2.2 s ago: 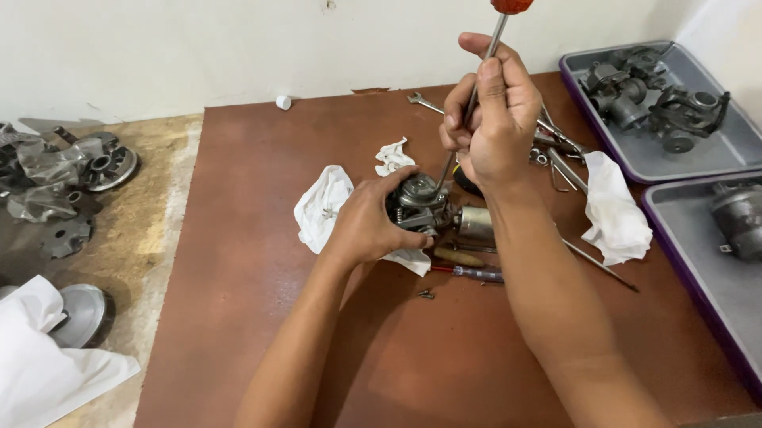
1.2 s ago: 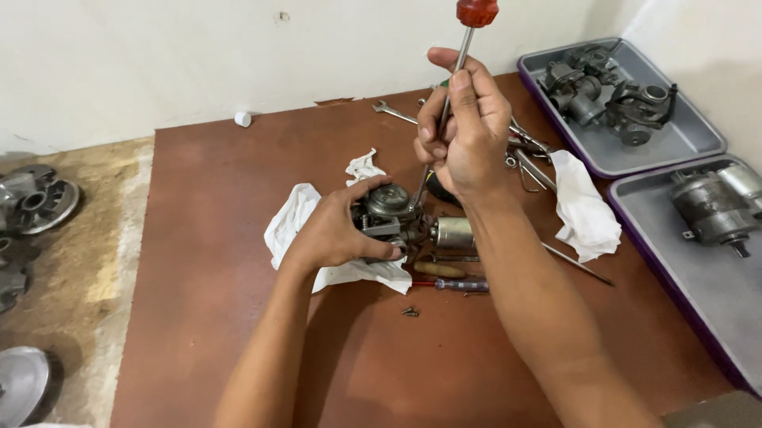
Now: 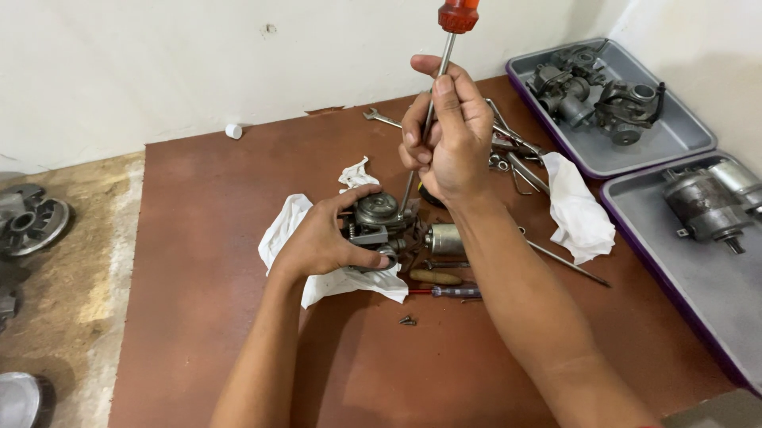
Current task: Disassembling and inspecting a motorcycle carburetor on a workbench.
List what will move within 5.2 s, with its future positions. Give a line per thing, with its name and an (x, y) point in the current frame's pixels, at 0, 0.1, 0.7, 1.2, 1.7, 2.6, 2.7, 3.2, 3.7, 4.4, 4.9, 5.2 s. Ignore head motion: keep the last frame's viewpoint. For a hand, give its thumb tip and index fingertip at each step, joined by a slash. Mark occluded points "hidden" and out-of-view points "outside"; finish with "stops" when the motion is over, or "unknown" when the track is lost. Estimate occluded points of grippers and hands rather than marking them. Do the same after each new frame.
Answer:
large red and black screwdriver: (442, 75) (443, 74) (422, 77) (443, 69) (437, 67) (441, 56) (429, 73) (418, 68) (419, 55) (432, 20) (419, 14) (424, 1)
right hand: (442, 78)/(414, 60) (441, 79)/(412, 60) (418, 92)/(396, 85) (441, 74)/(434, 18) (484, 26)/outside (435, 21)/outside outside/(421, 12) outside outside outside outside outside

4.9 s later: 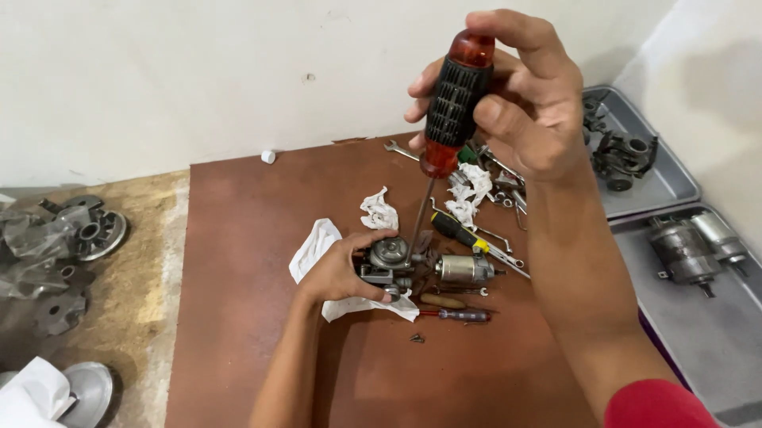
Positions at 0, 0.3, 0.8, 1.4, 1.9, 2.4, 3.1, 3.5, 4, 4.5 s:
gray metal carburetor: (389, 265) (389, 265) (392, 265) (372, 258) (380, 265) (381, 269) (379, 267) (377, 268) (375, 272) (370, 264)
large red and black screwdriver: (433, 176) (437, 170) (438, 171) (431, 159) (409, 161) (407, 169) (412, 175) (410, 181) (395, 162) (397, 157)
left hand: (383, 303)/(396, 237) (383, 303)/(396, 239) (386, 304)/(398, 237) (370, 292)/(376, 231) (377, 301)/(388, 235) (376, 306)/(390, 241) (373, 302)/(385, 237) (373, 305)/(386, 237) (368, 309)/(384, 243) (366, 301)/(377, 236)
right hand: (478, 111)/(483, 20) (470, 124)/(495, 14) (440, 127)/(480, 7) (443, 122)/(483, 21) (446, 104)/(422, 16) (438, 124)/(419, 29) (440, 135)/(429, 48) (411, 151)/(395, 46) (393, 62)/(375, 14) (419, 57)/(406, 11)

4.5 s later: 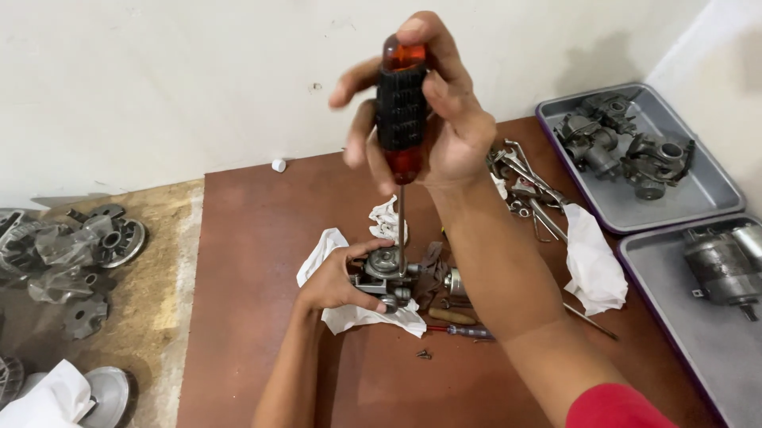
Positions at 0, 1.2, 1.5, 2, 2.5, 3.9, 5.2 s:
gray metal carburetor: (385, 275) (385, 273) (383, 275) (370, 276) (327, 266) (336, 267) (340, 268)
large red and black screwdriver: (402, 182) (433, 190) (462, 197) (535, 253) (471, 290) (454, 303) (462, 309)
left hand: (380, 312)/(393, 246) (380, 310)/(392, 245) (378, 315)/(392, 248) (361, 313)/(379, 249) (321, 305)/(329, 244) (321, 290)/(351, 250) (324, 293)/(351, 249)
right hand: (426, 78)/(410, 34) (427, 128)/(485, 35) (480, 130)/(570, 41) (616, 233)/(717, 200) (527, 295)/(584, 292) (505, 330)/(508, 301) (524, 320)/(494, 316)

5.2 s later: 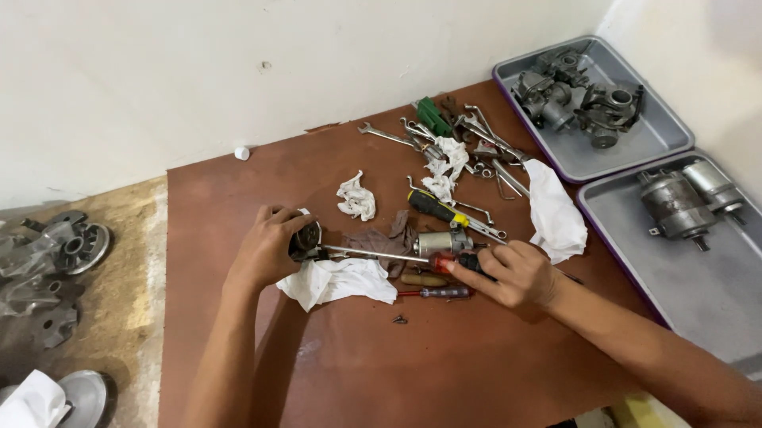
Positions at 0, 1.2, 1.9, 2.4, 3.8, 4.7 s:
right hand: (475, 262)/(447, 262) (463, 290)/(454, 242) (454, 275)/(452, 247) (458, 265)/(455, 244) (456, 274)/(454, 247) (468, 254)/(452, 248)

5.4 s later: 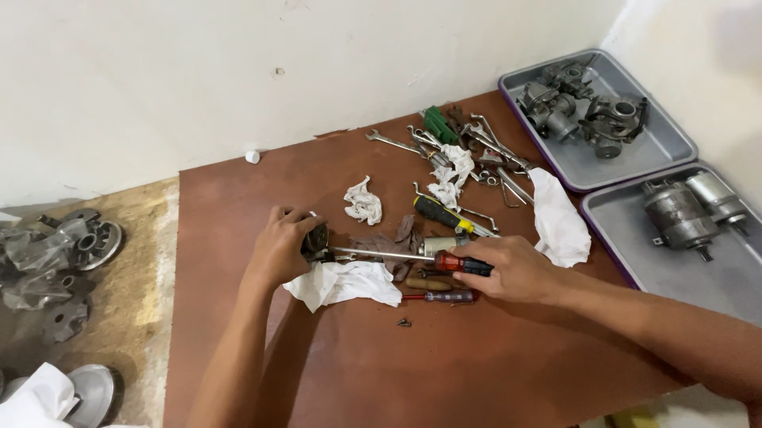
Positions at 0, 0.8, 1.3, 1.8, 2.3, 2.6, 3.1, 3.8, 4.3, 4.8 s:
gray metal carburetor: (313, 241) (312, 237) (311, 235) (310, 239) (309, 241) (310, 242) (305, 235) (339, 249) (353, 261) (372, 279)
large red and black screwdriver: (423, 258) (442, 251) (420, 264) (421, 271) stops
left hand: (300, 265)/(322, 222) (298, 264)/(319, 208) (303, 265)/(312, 201) (302, 268)/(304, 223) (300, 269)/(305, 219) (299, 270)/(310, 221) (307, 267)/(302, 215) (357, 281)/(336, 218) (366, 299)/(355, 234) (372, 314)/(370, 224)
right hand: (458, 274)/(451, 254) (471, 272)/(472, 253) (445, 287)/(446, 266) (436, 292)/(444, 269) (404, 325)/(403, 318) (405, 329)/(403, 327) (404, 328)/(409, 325) (443, 275)/(444, 268) (450, 263)/(455, 258) (396, 267)/(394, 263)

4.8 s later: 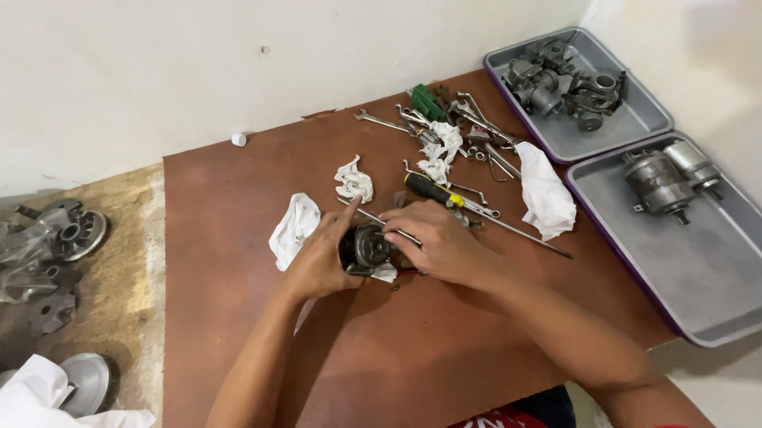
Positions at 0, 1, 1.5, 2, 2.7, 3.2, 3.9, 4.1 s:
gray metal carburetor: (363, 251) (372, 257) (380, 256) (382, 254) (355, 230) (312, 207) (318, 221) (321, 226)
large red and black screwdriver: (413, 240) (413, 240) (413, 240) (413, 240) (437, 234) (480, 220) (465, 231) (457, 234)
left hand: (365, 286)/(359, 197) (361, 289)/(371, 209) (366, 289)/(376, 206) (366, 287)/(374, 206) (361, 269)/(341, 184) (331, 239)/(293, 167) (316, 259)/(308, 183) (319, 262)/(316, 185)
right hand: (387, 234)/(385, 231) (385, 241)/(386, 235) (388, 238)/(391, 235) (424, 241)/(425, 227) (459, 255)/(461, 240) (505, 246)/(508, 226) (496, 246)/(496, 228) (488, 248)/(487, 230)

